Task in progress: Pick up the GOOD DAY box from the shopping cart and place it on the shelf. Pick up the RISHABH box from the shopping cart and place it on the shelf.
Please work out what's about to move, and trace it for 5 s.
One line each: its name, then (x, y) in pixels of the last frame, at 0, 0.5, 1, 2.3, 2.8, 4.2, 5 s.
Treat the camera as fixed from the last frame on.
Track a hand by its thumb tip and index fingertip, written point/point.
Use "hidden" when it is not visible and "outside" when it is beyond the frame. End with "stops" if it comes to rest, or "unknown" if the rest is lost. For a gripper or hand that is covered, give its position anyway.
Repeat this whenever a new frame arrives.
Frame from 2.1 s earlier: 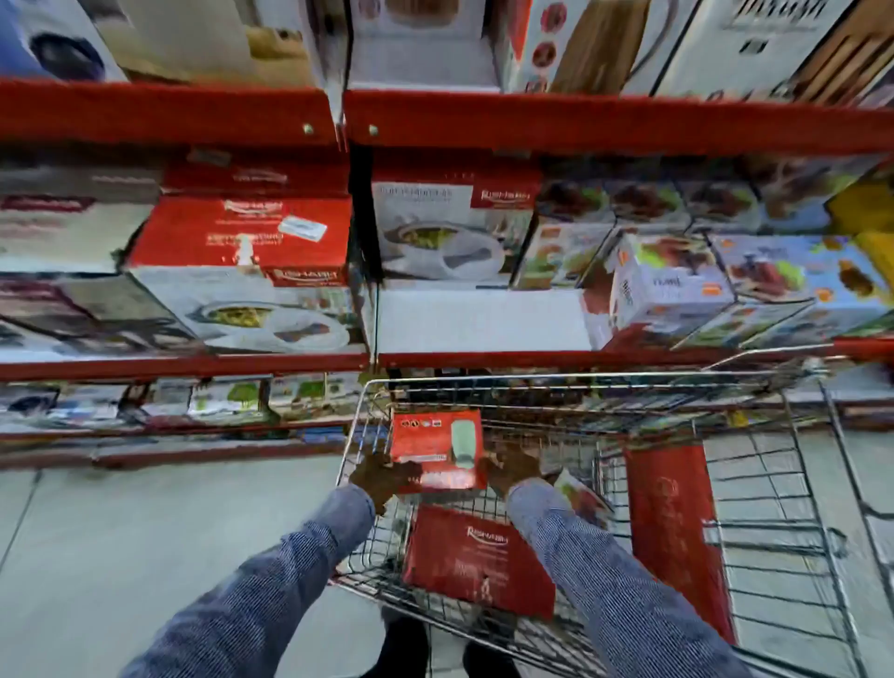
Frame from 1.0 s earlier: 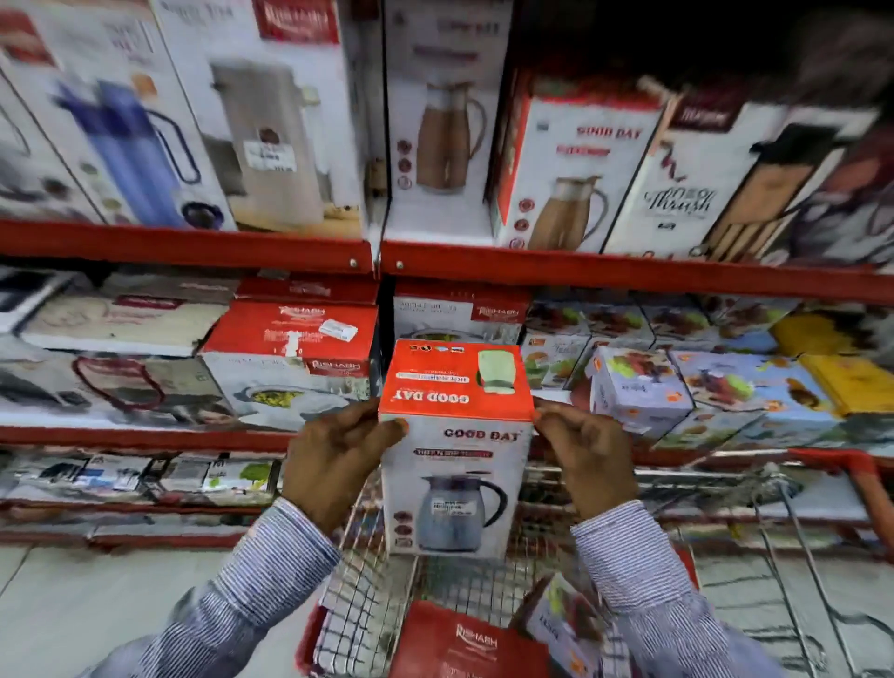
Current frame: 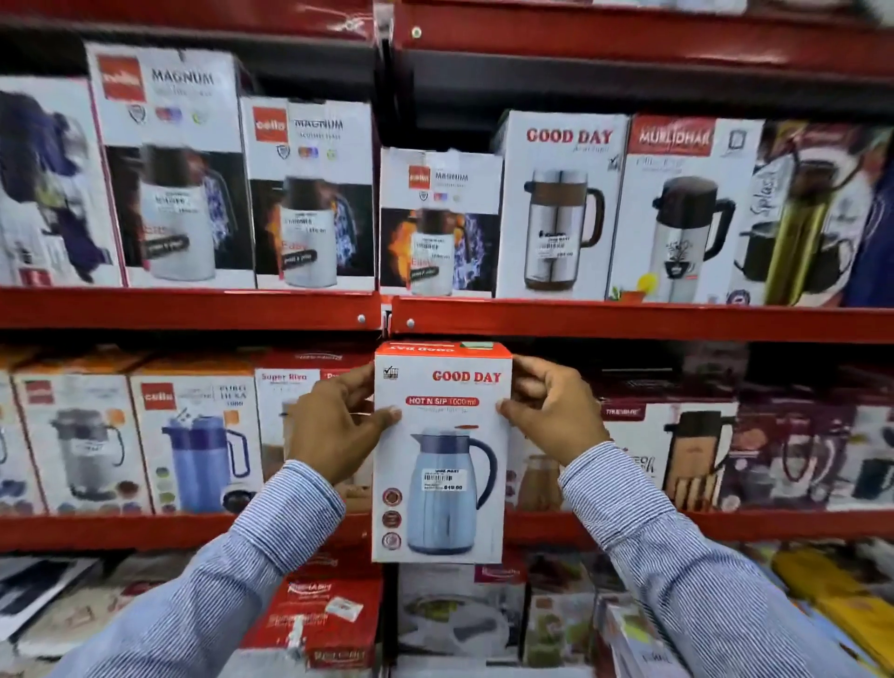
GOOD DAY box with blue flask picture: (440, 452) (442, 429) (441, 433) hidden hidden (439, 434) (439, 434)
red RISHABH casserole box: hidden hidden hidden outside outside (474, 636) (464, 647)
left hand: (397, 412)/(389, 363) (403, 407)/(393, 361) (400, 417)/(393, 377) outside outside (408, 648)/(405, 618) (434, 659)/(423, 643)
right hand: (503, 406)/(505, 354) (495, 400)/(504, 353) (488, 410)/(497, 370) outside outside (560, 641)/(549, 635) (547, 645)/(541, 649)

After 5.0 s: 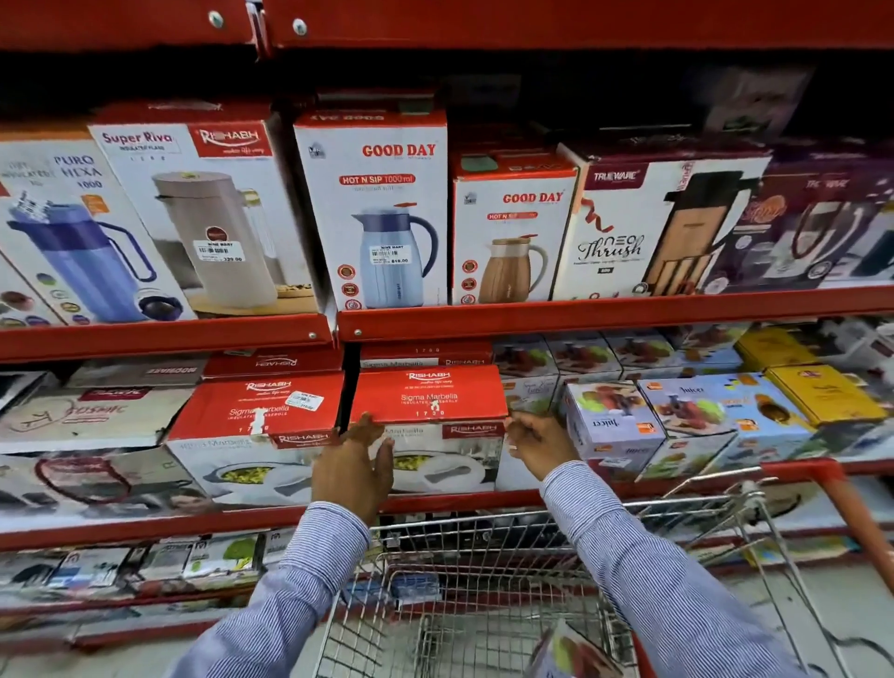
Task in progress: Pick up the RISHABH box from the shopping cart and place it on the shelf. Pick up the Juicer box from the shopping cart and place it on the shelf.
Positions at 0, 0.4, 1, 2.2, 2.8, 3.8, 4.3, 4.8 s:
lilac Juicer box: (573, 654) (573, 654) (591, 677) (600, 494) (584, 435) (584, 421) (579, 424) (588, 424)
left hand: (390, 440)/(382, 427) (480, 583)/(477, 572) outside (554, 493)/(529, 472) (540, 473)/(520, 438) (546, 432)/(545, 414) (529, 460)/(538, 393) (537, 457)/(551, 391)
right hand: (504, 423)/(499, 426) (605, 579)/(597, 577) outside (626, 480)/(613, 459) (610, 455)/(599, 426) (579, 460)/(577, 416) (569, 455)/(554, 386) (579, 458)/(561, 394)

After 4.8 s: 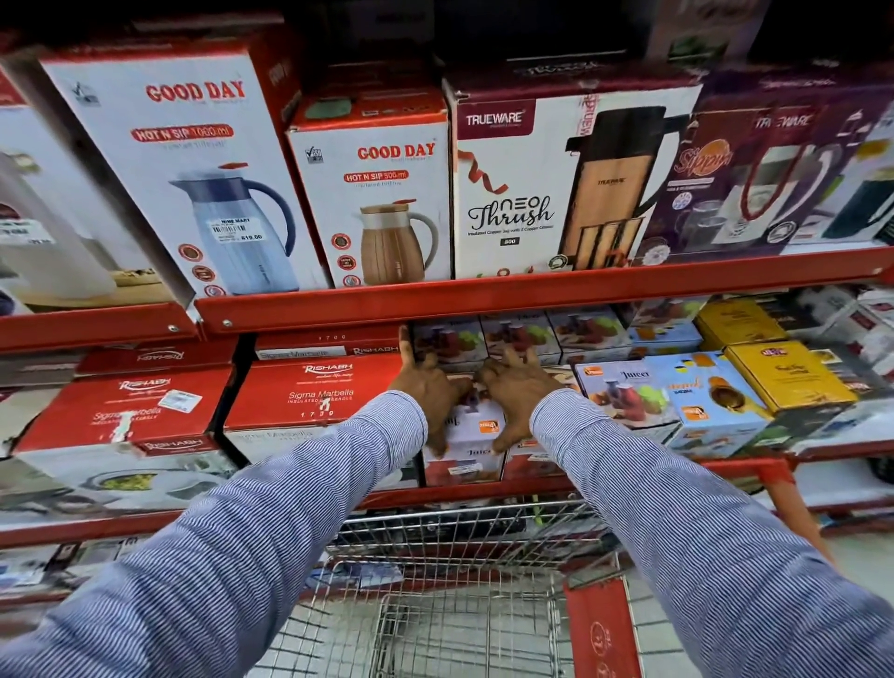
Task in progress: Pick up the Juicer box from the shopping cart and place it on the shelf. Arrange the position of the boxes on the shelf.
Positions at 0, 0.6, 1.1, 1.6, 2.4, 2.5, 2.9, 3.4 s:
red RISHABH casserole box: (310, 412) (310, 412) (330, 426) (325, 428) (294, 440) stops
lilac Juicer box: (465, 431) (433, 439) (315, 447) stops
left hand: (445, 456)/(470, 379) (448, 441)/(449, 380) (246, 462)/(226, 454) (251, 463)/(236, 451) (162, 358)/(165, 350) (167, 308)/(157, 296) (184, 281)/(178, 264) (200, 288)/(183, 263)
right hand: (494, 456)/(485, 381) (470, 454)/(470, 376) (388, 414)/(407, 404) (386, 414)/(402, 410) (301, 329)/(316, 300) (279, 301)/(288, 279) (292, 276)/(307, 251) (300, 278)/(310, 255)

